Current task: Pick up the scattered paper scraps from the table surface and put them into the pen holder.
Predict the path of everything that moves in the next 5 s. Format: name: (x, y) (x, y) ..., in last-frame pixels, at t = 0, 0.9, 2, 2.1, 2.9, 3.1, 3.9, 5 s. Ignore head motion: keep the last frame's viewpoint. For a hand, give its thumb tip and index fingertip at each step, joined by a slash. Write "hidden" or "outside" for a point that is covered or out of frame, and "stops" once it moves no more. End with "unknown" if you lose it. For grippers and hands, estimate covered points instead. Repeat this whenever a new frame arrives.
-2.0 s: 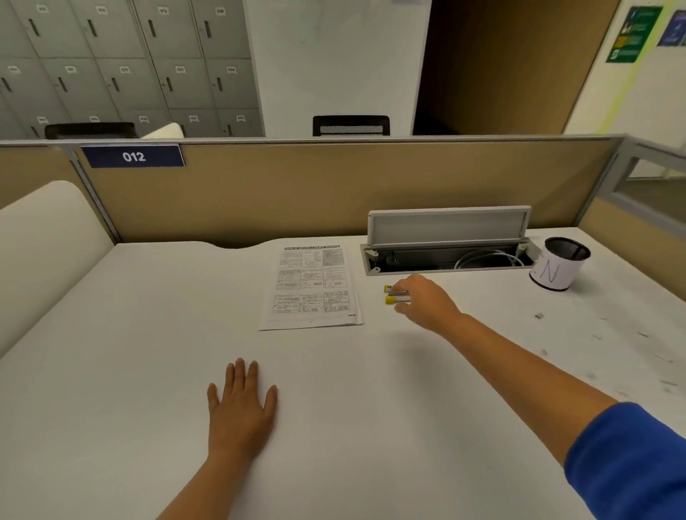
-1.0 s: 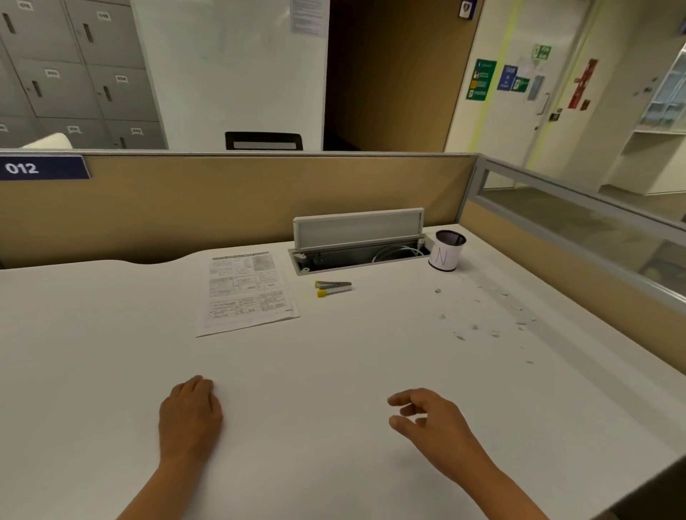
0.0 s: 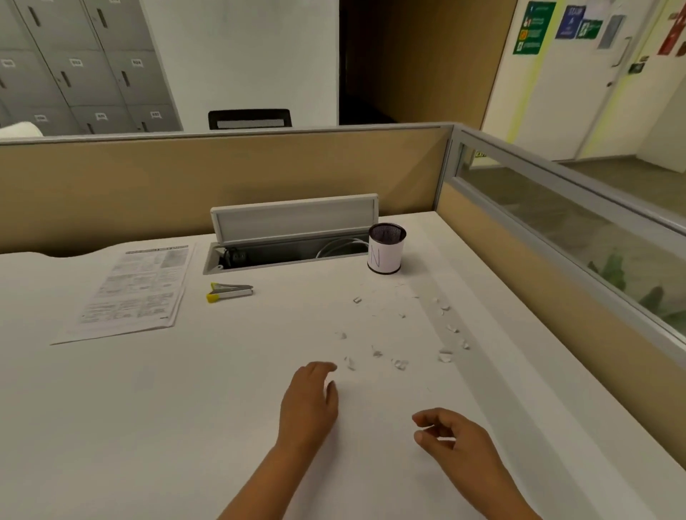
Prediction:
crumpled white paper scrap: (400, 365) (400, 365) (400, 365) (400, 365) (402, 365) (397, 356) (380, 373) (350, 360)
crumpled white paper scrap: (445, 355) (445, 355) (444, 354) (448, 349) (436, 345) (431, 322) (409, 238) hidden
left hand: (331, 379)/(335, 361) (364, 360)/(361, 362) (372, 350)/(379, 355) (370, 350)/(376, 353) (397, 358)/(398, 360) (393, 352)/(394, 358) (386, 366)/(392, 364) (355, 347)/(361, 349)
right hand: (416, 437)/(411, 423) (455, 405)/(452, 396) (445, 364)/(448, 373) (458, 358)/(459, 365) (433, 337)/(435, 344) (418, 292)/(421, 295) (403, 240)/(398, 236) (458, 327)/(458, 331)

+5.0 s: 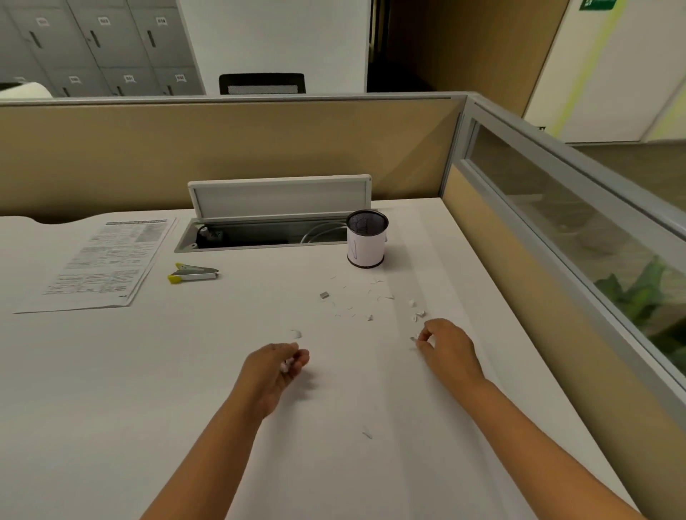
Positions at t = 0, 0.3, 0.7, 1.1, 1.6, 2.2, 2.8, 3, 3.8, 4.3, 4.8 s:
crumpled white paper scrap: (286, 366) (303, 307) (354, 216) hidden hidden hidden hidden hidden hidden hidden hidden
left hand: (296, 351)/(299, 355) (314, 299)/(319, 295) (352, 196)/(347, 205) (356, 202)/(361, 208) (271, 334)/(250, 315) (270, 332)/(251, 315) (270, 334)/(252, 318) (269, 335)/(253, 318) (269, 333)/(252, 315) stops
right hand: (423, 338)/(423, 342) (418, 335)/(414, 346) (422, 343)/(420, 348) (421, 330)/(414, 333) (410, 323)/(414, 326) (380, 221)/(371, 217) (407, 314)/(413, 312) (420, 322)/(411, 331) (389, 321)/(380, 326) (419, 310)/(408, 308) (383, 221)/(372, 223)

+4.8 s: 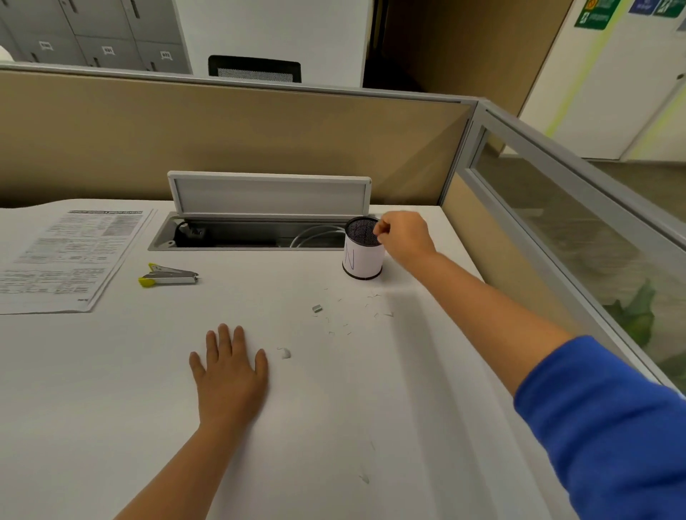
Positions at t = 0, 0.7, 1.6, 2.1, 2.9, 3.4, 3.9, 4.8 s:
tiny white paper scrap: (364, 476) (364, 476) (359, 385) hidden hidden hidden hidden hidden
right hand: (388, 232)/(376, 233) (330, 403)/(319, 388) (363, 372)/(357, 367) (350, 381)/(347, 380) (391, 423)/(377, 425) (395, 447)/(378, 454) (388, 397)/(386, 410) (364, 222)/(367, 225)

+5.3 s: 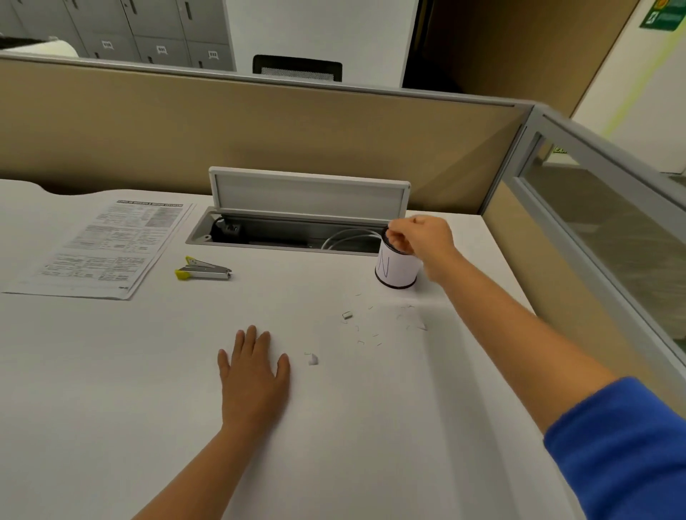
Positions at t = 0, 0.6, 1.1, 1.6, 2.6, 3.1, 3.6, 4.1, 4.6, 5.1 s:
left hand: (280, 353)/(265, 329) (280, 354)/(268, 334) (279, 352)/(265, 330) (279, 352)/(265, 330) (278, 354)/(265, 333) (277, 355)/(266, 334) (279, 355)/(267, 336) (278, 353)/(265, 333) (256, 359)/(261, 327) (253, 364)/(258, 326)
right hand: (393, 228)/(393, 236) (406, 225)/(401, 230) (357, 317)/(346, 317) (338, 311)/(329, 310) (409, 224)/(400, 224) (436, 266)/(435, 251) (357, 334)/(369, 298) (333, 331)/(333, 296) (323, 382)/(319, 346) (317, 368)/(358, 325)

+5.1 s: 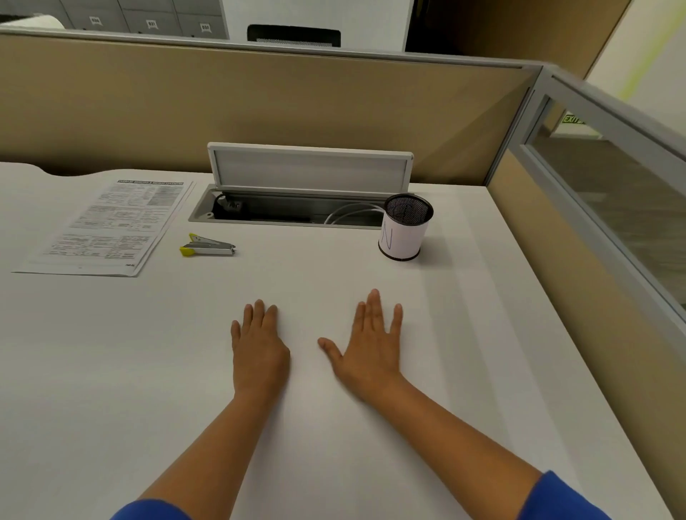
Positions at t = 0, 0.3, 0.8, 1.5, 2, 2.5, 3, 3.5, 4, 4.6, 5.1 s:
left hand: (261, 335)/(265, 300) (260, 338)/(265, 302) (261, 338)/(266, 302) (260, 337)/(265, 301) (259, 339)/(265, 302) (261, 335)/(266, 299) (261, 336)/(265, 300) (263, 335)/(265, 300) (263, 335)/(267, 299) (279, 323)/(273, 316) (278, 324)/(273, 315)
right hand: (323, 338)/(362, 297) (376, 333)/(424, 300) (355, 330)/(381, 290) (379, 315)/(368, 315) (388, 269)/(388, 263) (408, 202)/(404, 203) (407, 197)/(403, 196) (406, 199)/(414, 191) (375, 277)/(375, 280) (378, 328)/(369, 325) (391, 335)/(378, 333)

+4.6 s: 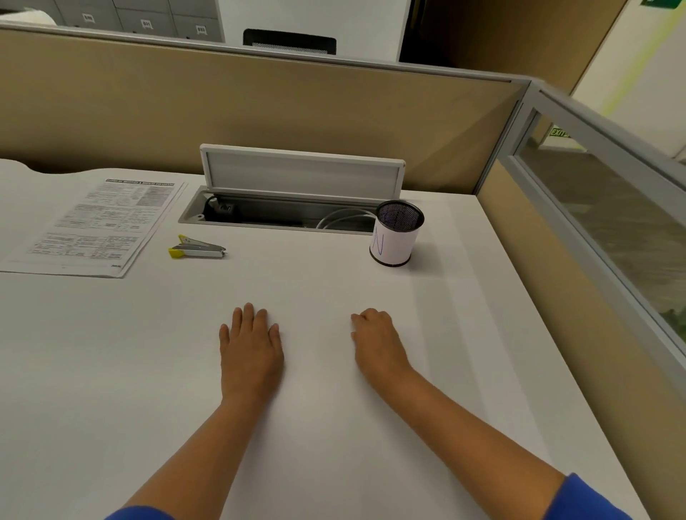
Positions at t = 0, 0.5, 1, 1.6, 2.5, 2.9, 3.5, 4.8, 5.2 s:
right hand: (368, 333)/(358, 330) (380, 340)/(368, 338) (383, 333)/(368, 330) (371, 322)/(363, 319) (407, 211)/(398, 209) (408, 207)/(398, 205) (381, 321)/(378, 322) (376, 329)/(365, 338) (371, 326)/(363, 323)

